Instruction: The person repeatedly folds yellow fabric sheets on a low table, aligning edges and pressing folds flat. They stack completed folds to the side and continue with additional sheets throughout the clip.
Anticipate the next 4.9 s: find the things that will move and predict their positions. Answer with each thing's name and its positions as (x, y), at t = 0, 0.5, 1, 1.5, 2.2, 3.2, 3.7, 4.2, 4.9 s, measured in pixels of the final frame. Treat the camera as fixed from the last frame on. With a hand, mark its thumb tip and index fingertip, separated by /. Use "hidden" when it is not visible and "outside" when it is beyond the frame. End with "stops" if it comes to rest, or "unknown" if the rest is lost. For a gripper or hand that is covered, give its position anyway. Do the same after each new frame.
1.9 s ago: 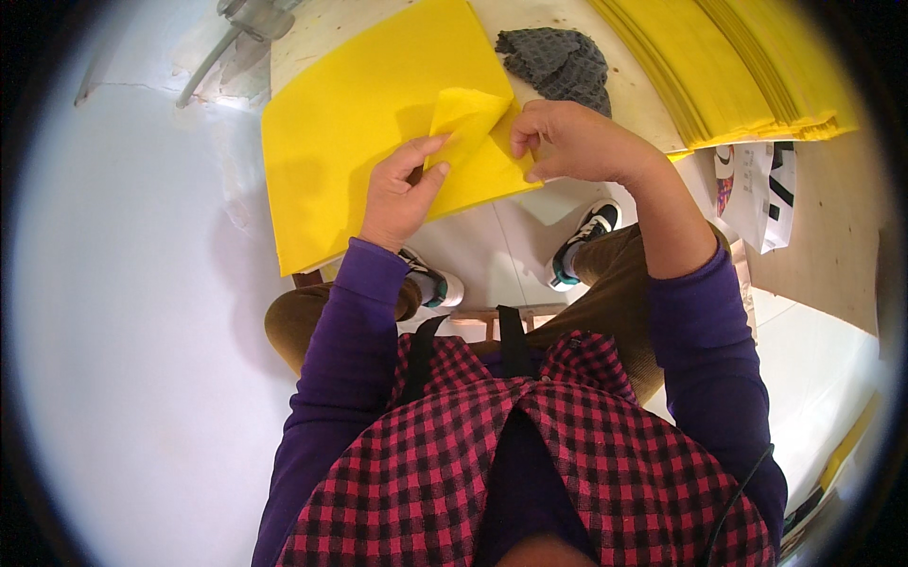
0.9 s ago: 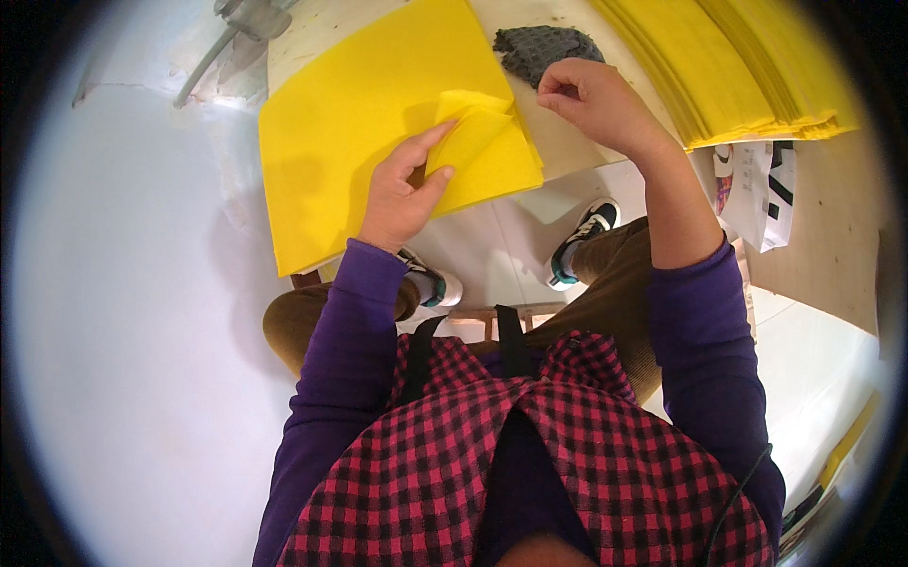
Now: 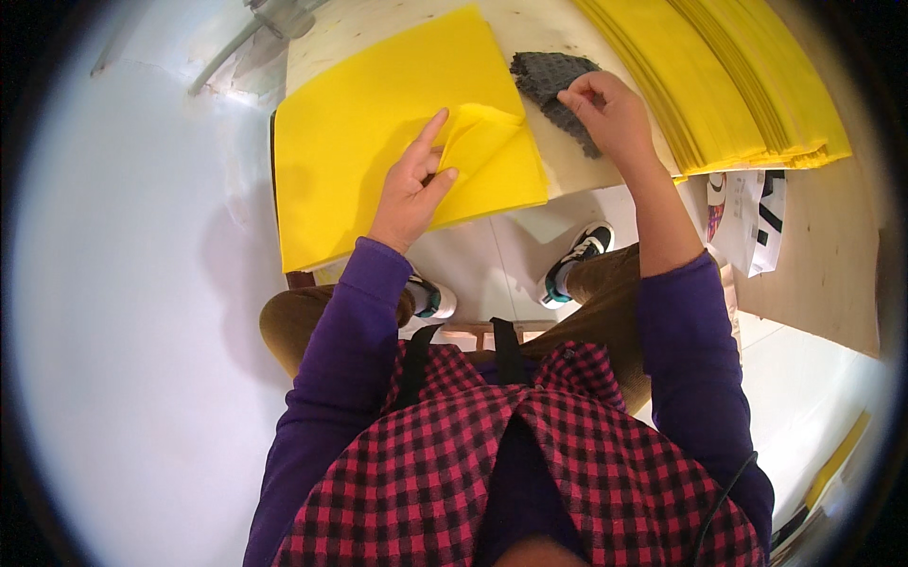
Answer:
left hand: (453, 173)/(441, 116) (455, 172)/(446, 118) (470, 188)/(463, 127) (463, 183)/(462, 144) (460, 179)/(462, 152) stops
right hand: (562, 97)/(573, 100) (532, 180)/(534, 167) (522, 161)/(524, 149) (529, 157)/(529, 144) (537, 185)/(537, 170) (537, 196)/(532, 176) (540, 163)/(540, 153) (567, 105)/(577, 102) (533, 182)/(533, 172)

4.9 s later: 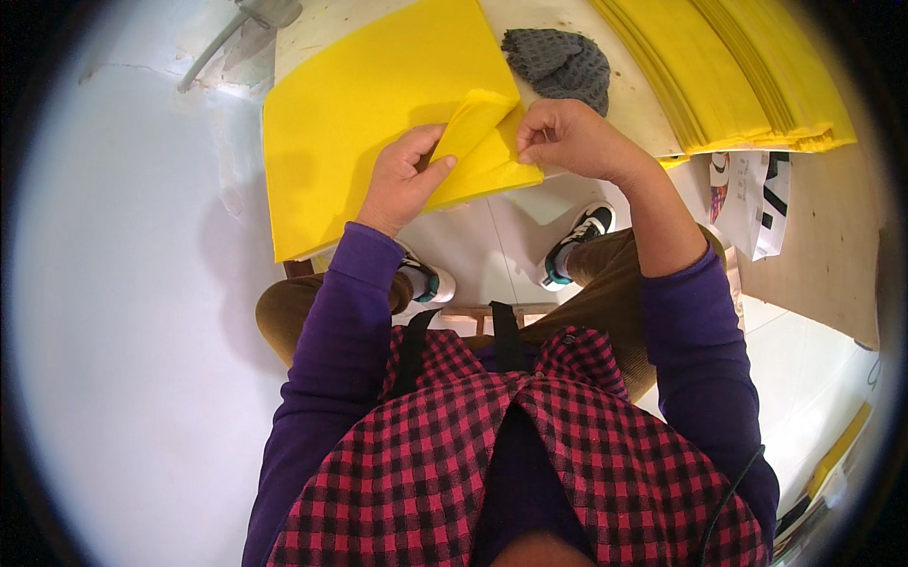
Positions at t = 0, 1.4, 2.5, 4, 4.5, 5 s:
bunch of yellow fabric sheets: (389, 113) (387, 111) (378, 114) (344, 124) (351, 110) (357, 107)
left hand: (452, 160)/(453, 132) (460, 182)/(472, 139) (455, 174)/(461, 138) (271, 213)/(272, 209) (279, 205)/(283, 204) (279, 197)/(283, 198)
right hand: (528, 161)/(527, 151) (566, 61)/(539, 53) (517, 130)/(495, 119) (525, 98)/(521, 91) (518, 78)/(515, 72) (510, 74)/(515, 71)

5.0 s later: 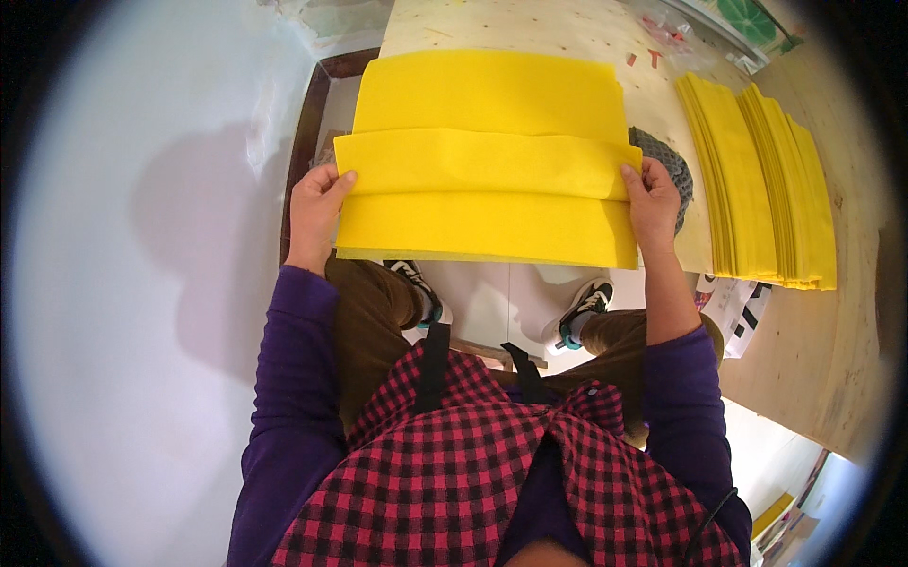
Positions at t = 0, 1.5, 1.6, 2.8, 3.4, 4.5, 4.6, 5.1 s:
left hand: (352, 170)/(355, 172) (358, 166)/(352, 169) (358, 166)/(352, 169) (368, 164)/(360, 168) (541, 188)/(539, 151) (432, 173)/(395, 135) (431, 171)/(397, 134) (371, 179)/(359, 159)

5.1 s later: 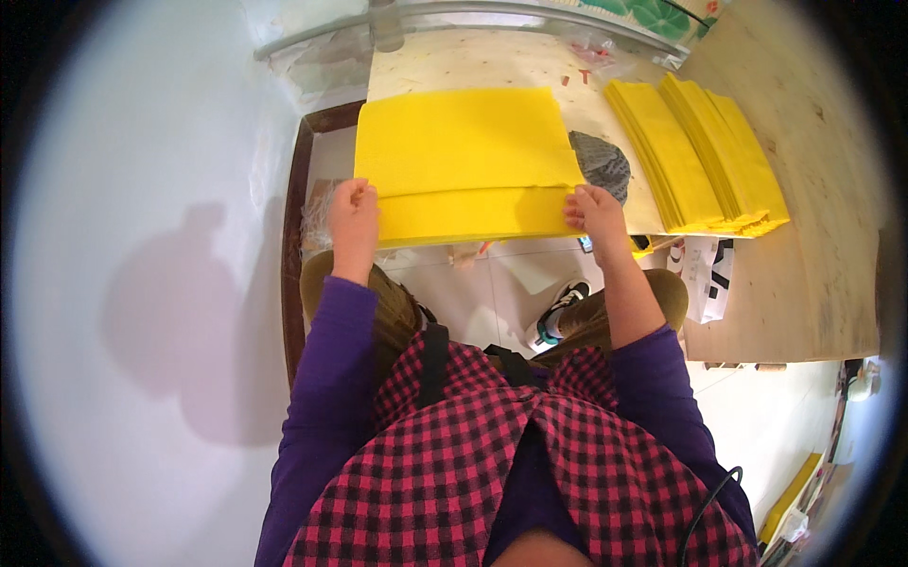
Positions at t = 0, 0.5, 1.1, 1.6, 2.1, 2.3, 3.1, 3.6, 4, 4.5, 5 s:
bunch of yellow fabric sheets: (463, 139) (461, 138) (465, 143) (461, 142) (463, 157) (462, 159) (464, 162) (464, 163) (459, 162) (462, 163) (470, 166)
left hand: (371, 192)/(360, 180) (344, 190)/(348, 188) (363, 129)/(360, 128) (357, 125)/(359, 121) (353, 134)/(356, 127) (350, 147)/(352, 141) (351, 161)/(358, 155) (348, 159)/(357, 154) (349, 153)/(358, 146) (348, 157)/(362, 151) (333, 161)/(348, 154)
right hand: (577, 189)/(572, 190) (580, 172)/(576, 180) (571, 134)/(565, 142) (557, 114)/(558, 114) (569, 129)/(568, 125) (569, 143)/(569, 140) (563, 135)/(558, 130) (561, 134)/(559, 129) (564, 134)/(561, 127) (563, 132)/(562, 126) (548, 130)/(545, 122)

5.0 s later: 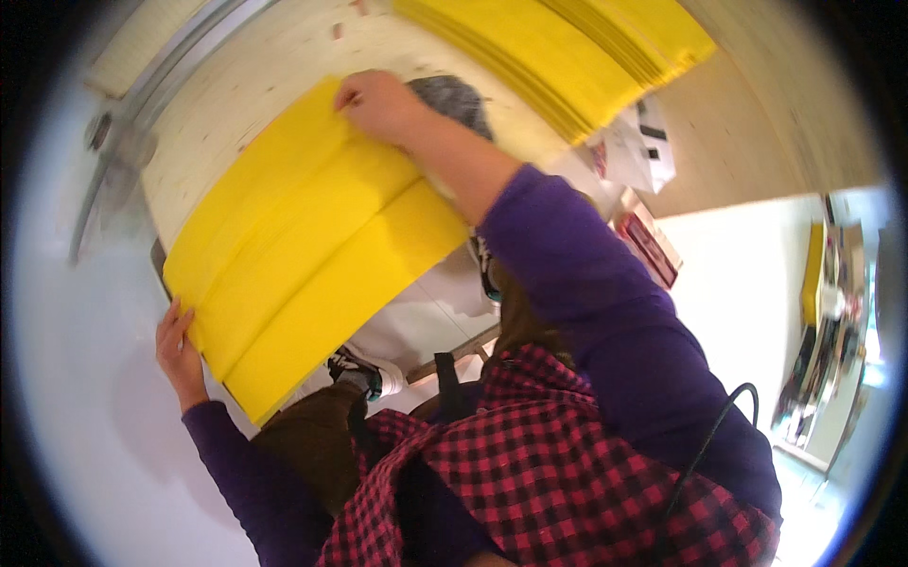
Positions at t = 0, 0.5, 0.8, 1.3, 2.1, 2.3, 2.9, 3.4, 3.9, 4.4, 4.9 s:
bunch of yellow fabric sheets: (295, 224) (282, 221) (283, 221) (294, 230) (273, 243) (272, 246) (269, 243) (273, 238) stops
left hand: (186, 327)/(189, 309) (171, 346)/(181, 314) (184, 310)/(177, 304) (205, 305)/(196, 271) (206, 308)/(201, 268) (202, 302)/(197, 267) (261, 240)/(223, 223) (265, 242)/(226, 228) (262, 249)/(227, 227) (243, 256)/(197, 260) unknown
right hand: (347, 112)/(338, 104) (333, 121)/(323, 113) (332, 121)/(323, 114) (351, 102)/(347, 96) (273, 231)/(260, 177) (274, 232)/(262, 174) (283, 224)/(266, 172) (280, 225)/(265, 173) (259, 243)/(261, 176) (318, 171)/(341, 106) (262, 218)/(272, 146)

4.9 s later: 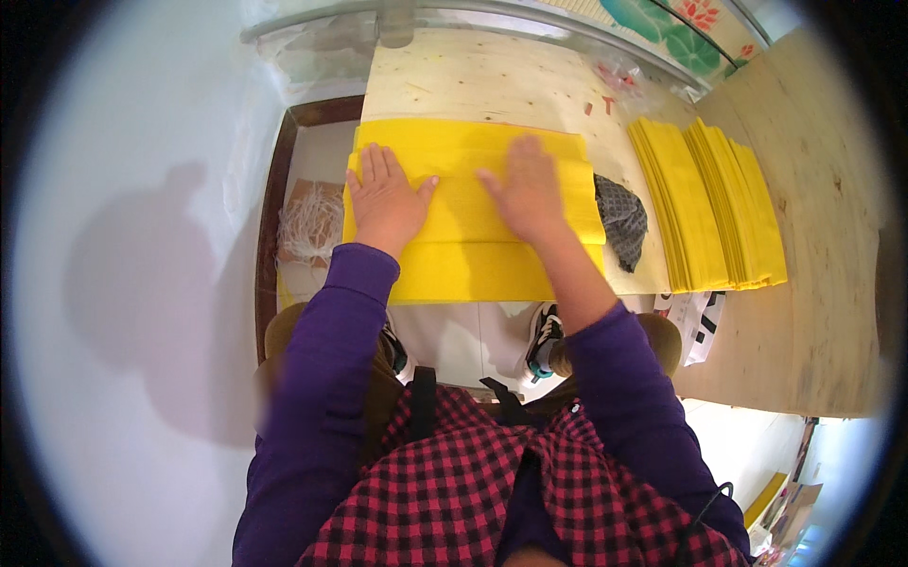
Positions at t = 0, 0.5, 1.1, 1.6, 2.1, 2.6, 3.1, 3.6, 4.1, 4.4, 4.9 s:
bunch of yellow fabric sheets: (472, 196) (473, 197) (470, 192) (468, 191) (489, 115) (553, 65) (557, 95) (601, 225) (686, 234) (698, 223) (684, 221)
right hand: (479, 174)/(519, 140) (525, 187)/(555, 161) (474, 163)/(474, 145) (475, 170)/(480, 155) (542, 110)/(529, 97) (576, 136)/(565, 114) (595, 186)/(579, 169) (643, 314)/(637, 292) (704, 334)/(698, 326) (719, 299)/(715, 295) (713, 284)/(707, 287)

